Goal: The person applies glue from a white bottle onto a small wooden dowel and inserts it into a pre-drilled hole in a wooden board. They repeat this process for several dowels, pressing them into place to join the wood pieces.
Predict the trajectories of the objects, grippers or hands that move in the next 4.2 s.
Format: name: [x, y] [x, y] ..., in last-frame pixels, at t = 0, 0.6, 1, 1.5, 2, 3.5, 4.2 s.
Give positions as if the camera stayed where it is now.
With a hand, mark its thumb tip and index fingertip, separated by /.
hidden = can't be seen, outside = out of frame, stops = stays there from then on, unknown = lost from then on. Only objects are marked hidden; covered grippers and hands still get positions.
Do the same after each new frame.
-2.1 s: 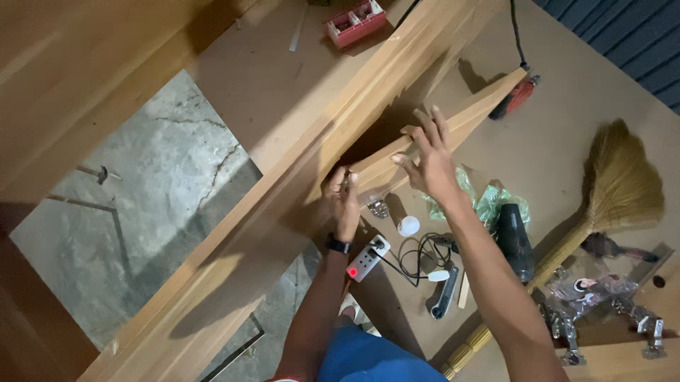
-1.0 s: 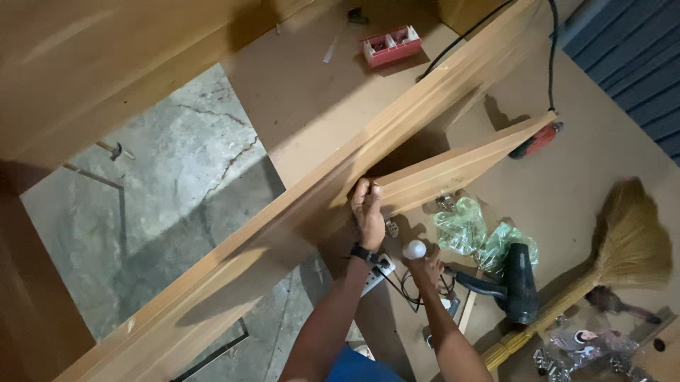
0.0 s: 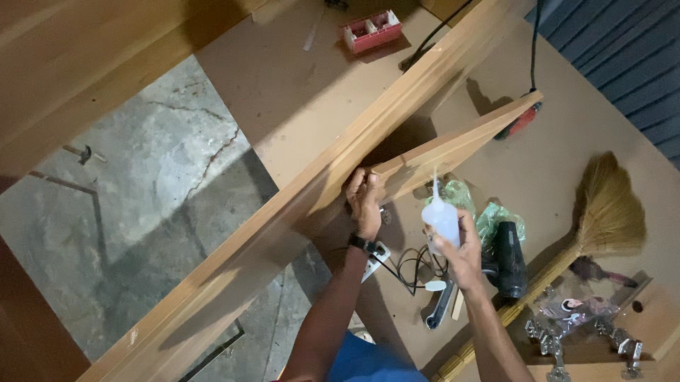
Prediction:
small wooden cabinet door panel: [441, 154] [448, 152] [465, 155] [426, 168] [444, 171] [446, 226] [445, 228]
white glue bottle: [440, 223] [475, 269] [498, 284] [472, 283] [516, 277] [557, 258] [559, 253]
left hand: [374, 176]/[378, 175] [418, 180]/[400, 182] [458, 154]/[442, 142] [442, 130]/[441, 127] [474, 138]/[470, 137] [513, 231]/[527, 189] [514, 236]/[526, 192]
right hand: [432, 240]/[444, 213] [473, 278]/[483, 260] [501, 296]/[506, 276] [478, 297]/[482, 282] [524, 286]/[531, 275] [589, 261]/[564, 257] [591, 253]/[571, 251]

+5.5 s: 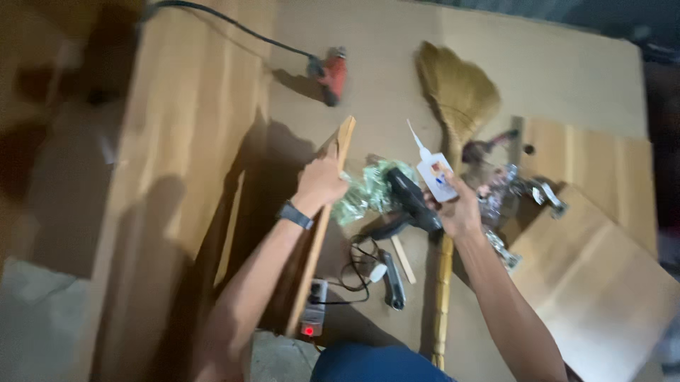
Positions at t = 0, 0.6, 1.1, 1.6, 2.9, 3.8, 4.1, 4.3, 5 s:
small wooden cabinet door panel: [321, 228] [262, 205] stops
white glue bottle: [438, 176] [373, 207] [367, 215] [367, 217] [355, 225] [361, 227] [357, 229] [357, 230] [354, 219]
left hand: [346, 184]/[335, 149] [261, 120]/[258, 91] [268, 113]/[267, 95] [262, 101]/[262, 100] [249, 105]/[258, 96] [243, 100]/[258, 97] [241, 101]/[257, 97] [240, 101]/[258, 96] [245, 103]/[249, 97]
right hand: [447, 174]/[435, 179] [375, 207]/[378, 202] [367, 215]/[370, 213] [370, 217]/[370, 214] [358, 229]/[355, 220] [364, 230]/[362, 219] [360, 234]/[360, 227] [361, 234]/[359, 227] [355, 225]/[358, 216]

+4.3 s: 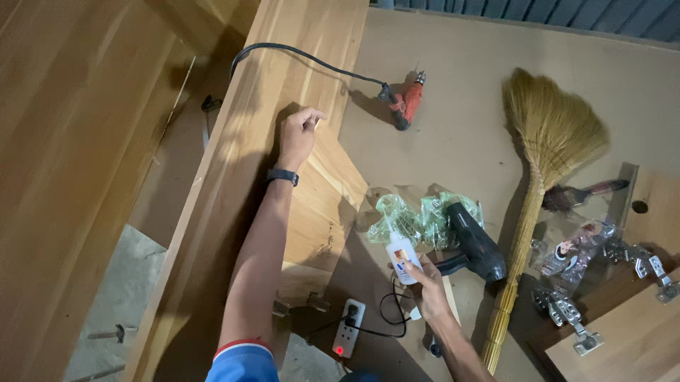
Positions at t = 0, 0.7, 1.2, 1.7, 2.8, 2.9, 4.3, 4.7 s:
white glue bottle: [403, 260] [400, 249] [386, 201] [382, 194] [367, 187] [365, 189] [368, 177] [368, 169]
left hand: [310, 123]/[326, 119] [314, 125]/[318, 121] [309, 139]/[308, 143] [303, 178]/[302, 179] [303, 177]/[305, 177] [306, 173]/[308, 174] [305, 181]/[304, 184] [305, 181]/[303, 182]
right hand: [405, 265]/[405, 257] [400, 256]/[405, 247] [381, 208]/[389, 196] [378, 192]/[384, 186] [361, 181]/[366, 186] [359, 181]/[365, 187] [363, 168]/[368, 176] [361, 160]/[367, 166]

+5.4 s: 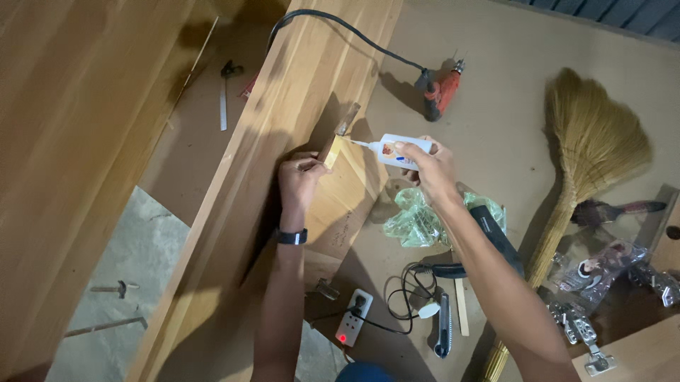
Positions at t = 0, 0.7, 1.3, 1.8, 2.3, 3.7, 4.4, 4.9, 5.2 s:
white glue bottle: [404, 152] [400, 151] [398, 160] [396, 167] [400, 169] [441, 197] [413, 192] [409, 202] [421, 207]
left hand: [331, 169]/[327, 170] [330, 168]/[328, 172] [328, 168]/[327, 171] [331, 165]/[330, 166] [331, 161]/[330, 156] [336, 137]/[336, 132] [340, 128]/[339, 126] [345, 125]/[349, 102] [343, 120]/[350, 114]
right hand: [395, 143]/[405, 151] [393, 148]/[403, 150] [393, 153]/[401, 158] [390, 161]/[398, 166] [393, 162]/[403, 169] [452, 190]/[442, 195] [411, 199]/[418, 185] [409, 207]/[414, 195] [421, 213]/[426, 202]

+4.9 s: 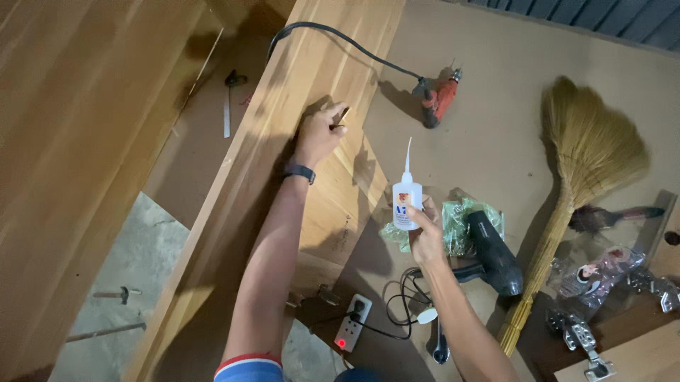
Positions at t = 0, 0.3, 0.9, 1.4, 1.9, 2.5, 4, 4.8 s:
small wooden cabinet door panel: [333, 210] [335, 210] [338, 208] [338, 208] [339, 213] [341, 216] [346, 207] [346, 215]
white glue bottle: [407, 205] [419, 209] [420, 213] [377, 124] [349, 126] [359, 107] [363, 132] [362, 106]
left hand: [345, 130]/[348, 107] [342, 125]/[349, 119] [351, 114]/[347, 112] [356, 105]/[352, 109] [352, 102]/[356, 103] [355, 119]/[359, 122] [330, 98]/[345, 101] [350, 128]/[353, 127]
right hand: [407, 209]/[412, 198] [418, 215]/[424, 205] [420, 220]/[424, 203] [366, 139]/[389, 114] [336, 140]/[359, 107] [353, 118]/[374, 85] [354, 140]/[381, 110] [354, 116]/[377, 85]

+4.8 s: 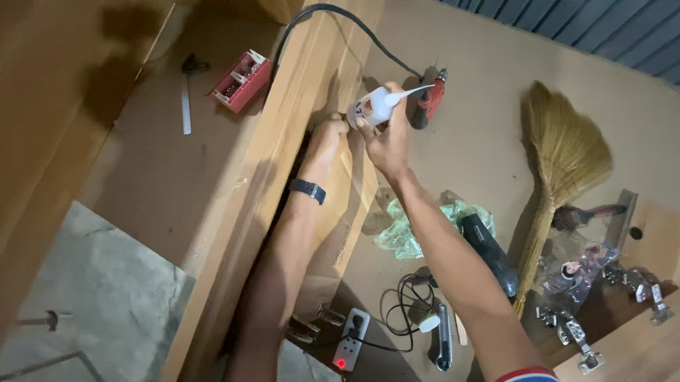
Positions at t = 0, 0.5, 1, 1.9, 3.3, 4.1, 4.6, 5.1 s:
small wooden cabinet door panel: [337, 223] [336, 218] [336, 211] [347, 217] [364, 227] [360, 224] [362, 224] [351, 231]
white glue bottle: [372, 108] [428, 141] [441, 181] [448, 185] stops
left hand: [341, 128]/[343, 127] [344, 126]/[348, 104] [347, 112]/[344, 110] [370, 114]/[365, 118] [374, 170]/[364, 151] [383, 173]/[369, 154] [387, 175]/[372, 155] [350, 212]/[361, 202]
right hand: [358, 117]/[389, 84] [405, 142]/[435, 129] [428, 188]/[447, 173] [341, 141]/[373, 100] [368, 129]/[369, 124] [379, 129]/[378, 119] [400, 108]/[387, 129] [388, 118]/[381, 122]

